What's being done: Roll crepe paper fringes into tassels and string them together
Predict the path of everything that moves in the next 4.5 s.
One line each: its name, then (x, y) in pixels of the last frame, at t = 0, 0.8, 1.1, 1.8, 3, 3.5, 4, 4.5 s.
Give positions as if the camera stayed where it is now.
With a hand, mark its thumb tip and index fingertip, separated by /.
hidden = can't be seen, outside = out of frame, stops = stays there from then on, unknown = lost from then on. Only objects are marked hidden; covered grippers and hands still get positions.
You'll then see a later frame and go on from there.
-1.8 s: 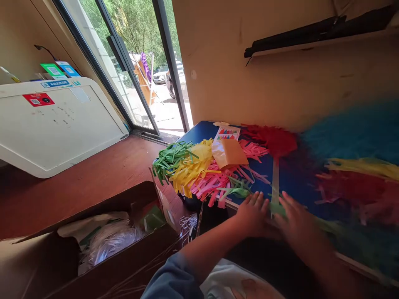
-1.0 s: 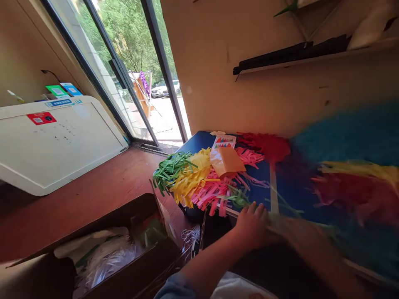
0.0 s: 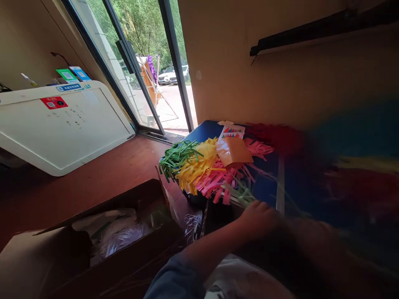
light green crepe paper fringe tassel: (281, 215) (284, 219) (284, 219) (280, 214) (292, 216) (282, 215) (287, 220) (285, 219)
left hand: (275, 221)/(272, 221) (267, 212)/(262, 210) (265, 209)/(261, 208) (265, 206)/(258, 202) (272, 234)/(271, 207) (277, 229)/(273, 205) (277, 220)/(278, 217) (276, 215)/(272, 213)

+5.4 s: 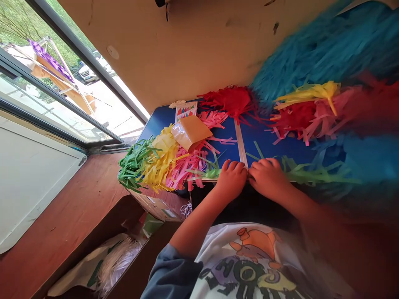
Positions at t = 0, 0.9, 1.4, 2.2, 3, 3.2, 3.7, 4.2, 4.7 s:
light green crepe paper fringe tassel: (251, 171) (248, 177) (257, 177) (253, 176) (249, 176) (255, 177) (262, 177) (261, 181) (256, 201)
left hand: (244, 175)/(244, 173) (231, 174)/(229, 175) (252, 176)/(249, 175) (235, 176)/(231, 174) (237, 175)/(227, 172) (237, 175)/(227, 172) (255, 180)/(253, 180) (256, 183)/(255, 183) (254, 197)/(256, 199)
right hand: (252, 175)/(252, 176) (264, 174)/(266, 178) (264, 173)/(265, 177) (270, 172)/(271, 172) (255, 188)/(251, 174) (271, 185)/(265, 174) (267, 178)/(266, 179) (266, 182)/(265, 183) (263, 208)/(262, 206)

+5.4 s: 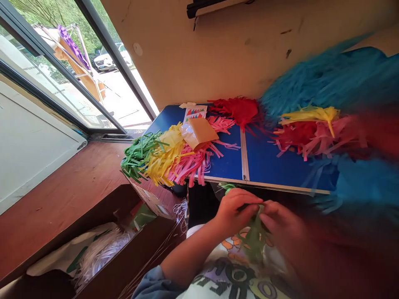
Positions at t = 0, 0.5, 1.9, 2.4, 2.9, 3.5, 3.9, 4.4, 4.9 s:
light green crepe paper fringe tassel: (254, 231) (254, 218) (242, 210) (219, 206) (217, 209) (240, 221) (243, 222) (237, 233) (228, 231)
left hand: (259, 206)/(262, 204) (262, 205)/(266, 205) (248, 204)/(248, 213) (219, 195)/(224, 204) (221, 189)/(222, 196) (241, 198)/(240, 202) (246, 200)/(244, 204) (247, 208)/(251, 211) (245, 205)/(248, 204)
right hand: (258, 215)/(260, 218) (258, 210)/(261, 215) (264, 161)/(266, 164) unknown

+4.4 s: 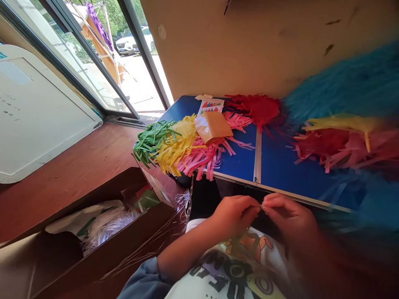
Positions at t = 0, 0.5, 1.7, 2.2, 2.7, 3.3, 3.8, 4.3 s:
light green crepe paper fringe tassel: (243, 233) (233, 229) (233, 228) (227, 220) (228, 216) (228, 225) (228, 225) (233, 222)
left hand: (257, 210)/(261, 214) (253, 207)/(257, 207) (254, 208)/(256, 211) (253, 211)/(254, 212) (253, 215)/(255, 219) (254, 221)/(256, 222) (256, 224)/(257, 226) (254, 224)/(253, 228)
right hand: (263, 206)/(265, 209) (259, 206)/(260, 205) (256, 207)/(259, 206) (256, 210)/(254, 207) (257, 215)/(257, 211) (259, 216)/(260, 203) (263, 220)/(261, 221) (264, 219)/(264, 223)

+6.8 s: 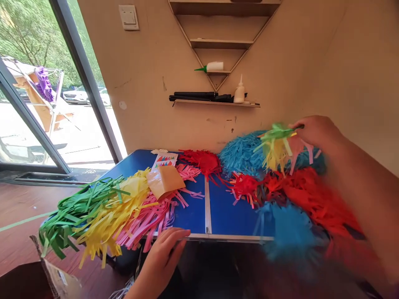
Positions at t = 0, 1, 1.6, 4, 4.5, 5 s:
light green crepe paper fringe tassel: (277, 135) (228, 179) (149, 207) hidden outside (184, 242)
yellow crepe paper tassel: (274, 153) (232, 201) (158, 219) hidden outside hidden
pink crepe paper tassel: (299, 151) (252, 191) (208, 245) hidden outside hidden
red crepe paper tassel: (246, 186) (246, 186) (246, 186) (246, 187) (237, 213) outside
left hand: (185, 243)/(191, 237) (229, 178)/(213, 157) (139, 192)/(144, 192) unknown
right hand: (299, 131)/(293, 129) (240, 154)/(233, 152) (227, 261)/(221, 242) (261, 194)/(262, 194) unknown

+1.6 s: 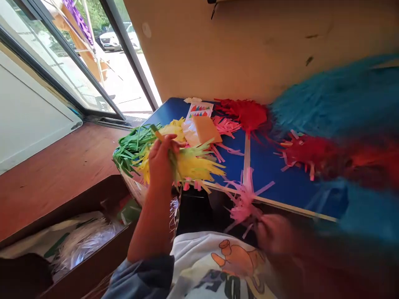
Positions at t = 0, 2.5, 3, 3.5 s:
light green crepe paper fringe tassel: (184, 155) hidden (182, 221) (227, 201)
yellow crepe paper tassel: (193, 168) hidden (165, 238) hidden
pink crepe paper tassel: (246, 202) hidden (193, 243) hidden
red crepe paper tassel: (305, 152) (303, 150) (290, 180) (253, 263)
right hand: (264, 219)/(262, 203) (330, 161)/(331, 161) unknown

